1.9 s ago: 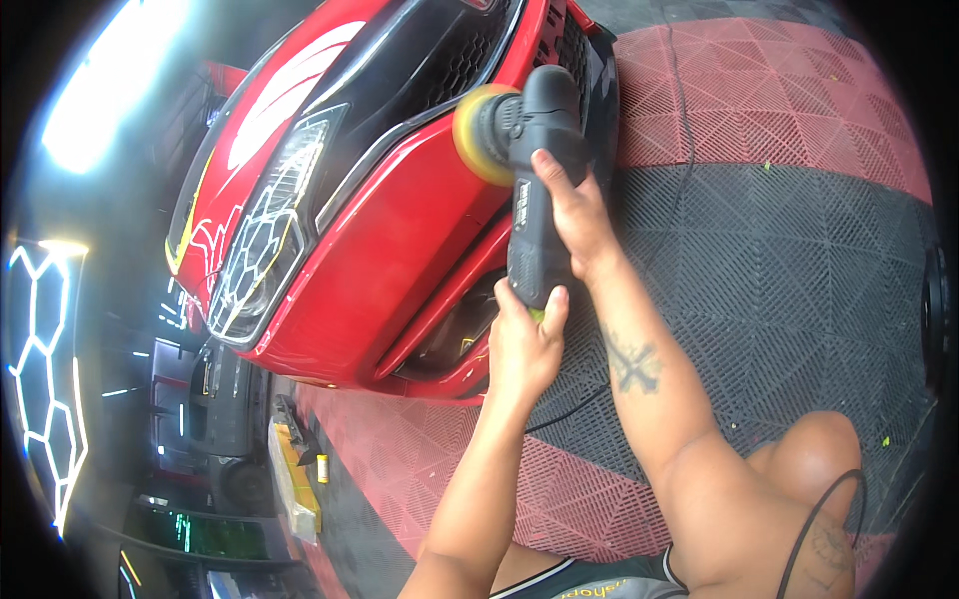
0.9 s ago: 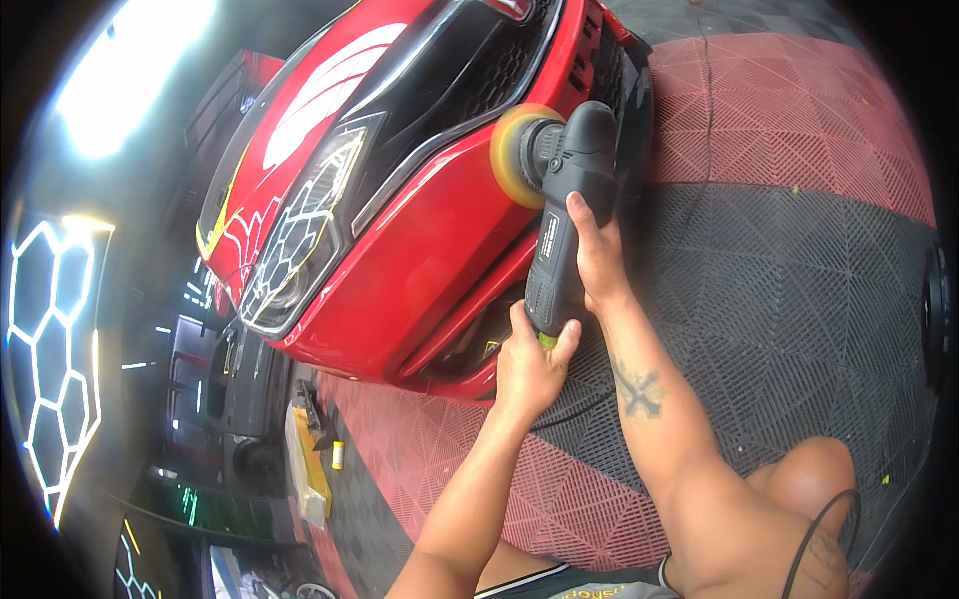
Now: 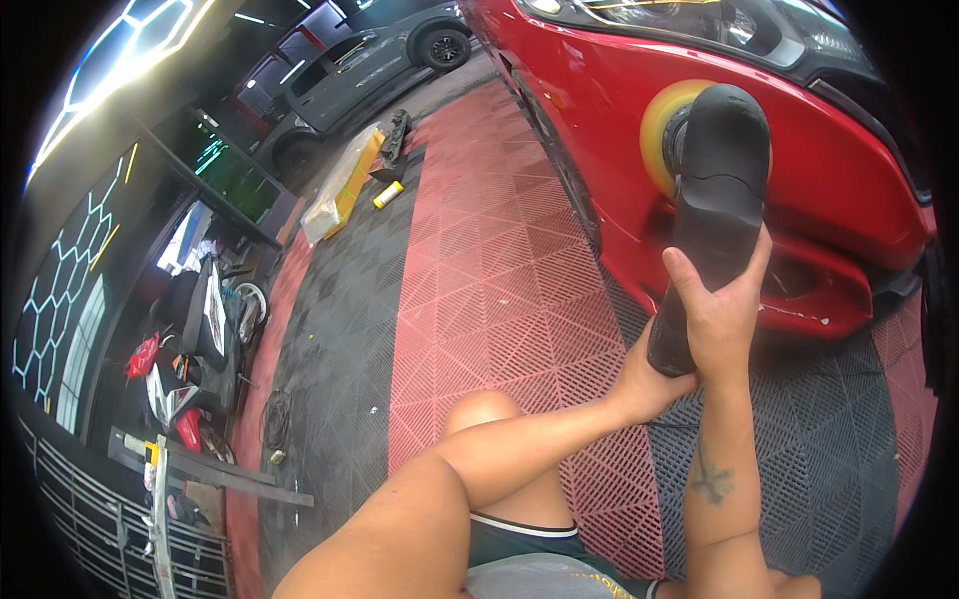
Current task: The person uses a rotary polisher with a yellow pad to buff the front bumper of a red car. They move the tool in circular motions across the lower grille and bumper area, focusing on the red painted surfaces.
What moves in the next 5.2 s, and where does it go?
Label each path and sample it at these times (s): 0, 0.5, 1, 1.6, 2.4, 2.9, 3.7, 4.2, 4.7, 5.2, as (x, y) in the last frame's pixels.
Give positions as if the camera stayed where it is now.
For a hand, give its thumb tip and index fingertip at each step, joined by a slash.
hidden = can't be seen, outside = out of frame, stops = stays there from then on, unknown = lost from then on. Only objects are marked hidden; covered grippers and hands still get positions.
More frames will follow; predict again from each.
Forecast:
black rotary polisher with yellow pad: (715, 210) (839, 253) (799, 234) (769, 224) (744, 226) (813, 244) (686, 213) (856, 309) hidden hidden
left hand: (705, 376)/(683, 309) (756, 388)/(742, 323) (729, 384)/(711, 329) (713, 379)/(699, 323) (704, 378)/(682, 316) (749, 387)/(728, 328) (697, 380)/(678, 339) (770, 409)/(760, 340) (770, 471)/(783, 402) (734, 370)/(726, 367)
right hand: (671, 252)/(742, 209) (826, 264)/(835, 250) (771, 257)/(800, 237) (726, 259)/(775, 234) (696, 262)/(758, 229) (782, 268)/(824, 252) (661, 273)/(745, 215) (832, 315)/(856, 301) unknown

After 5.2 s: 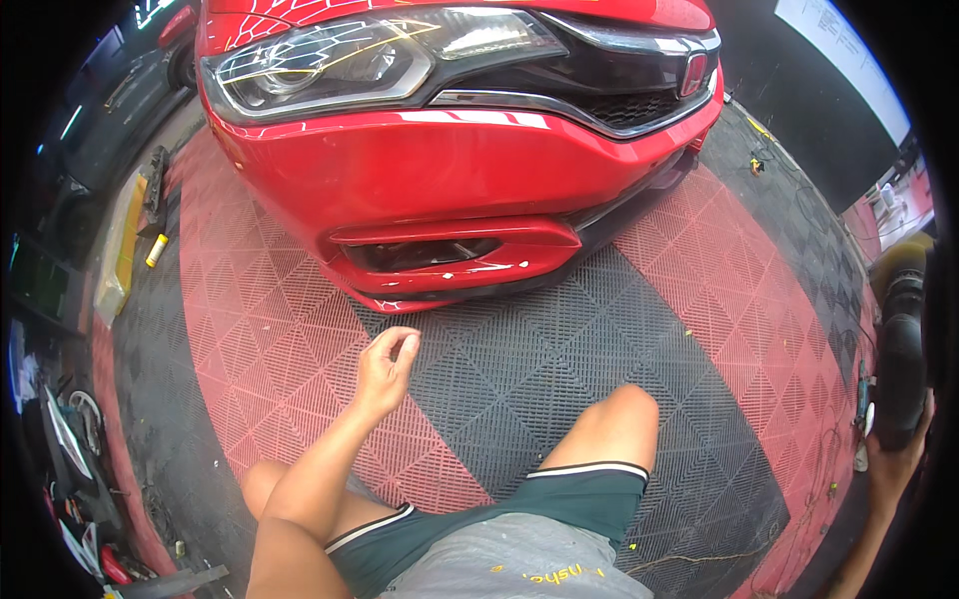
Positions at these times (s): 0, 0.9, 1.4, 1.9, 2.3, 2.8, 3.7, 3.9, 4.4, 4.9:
black rotary polisher with yellow pad: (633, 273) (587, 341) (622, 323) (659, 284) (651, 269) (644, 269) (622, 280) (615, 277) (572, 280) (522, 281)
left hand: (418, 340)/(418, 336) (608, 395)/(623, 366) (649, 351)/(652, 341) (693, 292)/(687, 296) (683, 269)/(677, 276) (678, 273)/(671, 280) (652, 304)/(646, 289) (645, 304)/(638, 289) (596, 312)/(599, 291) (549, 313)/(557, 284)

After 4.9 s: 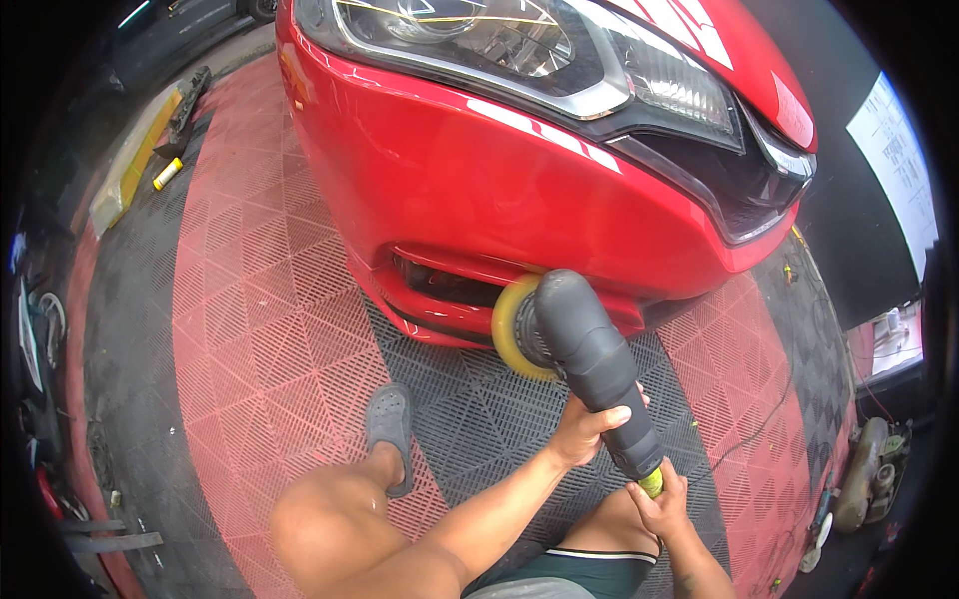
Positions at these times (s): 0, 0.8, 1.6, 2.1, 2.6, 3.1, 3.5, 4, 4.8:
black rotary polisher with yellow pad: (587, 359) (461, 345) (546, 382) (617, 401) (640, 418) (636, 434) (605, 441) (610, 427) (593, 374)
left hand: (625, 413)/(633, 379) (494, 396)/(509, 338) (580, 436)/(593, 374) (642, 457)/(664, 404) (678, 499)/(687, 437) (664, 515)/(665, 465) (639, 530)/(648, 473) (656, 488)/(663, 457) (627, 425)/(615, 397)
right hand: (628, 486)/(642, 461) (555, 475)/(574, 428) (636, 471)/(649, 431) (684, 497)/(700, 459) (660, 511)/(708, 442) (642, 507)/(680, 449) (627, 516)/(657, 455) (645, 496)/(653, 426) (610, 428)/(624, 377)

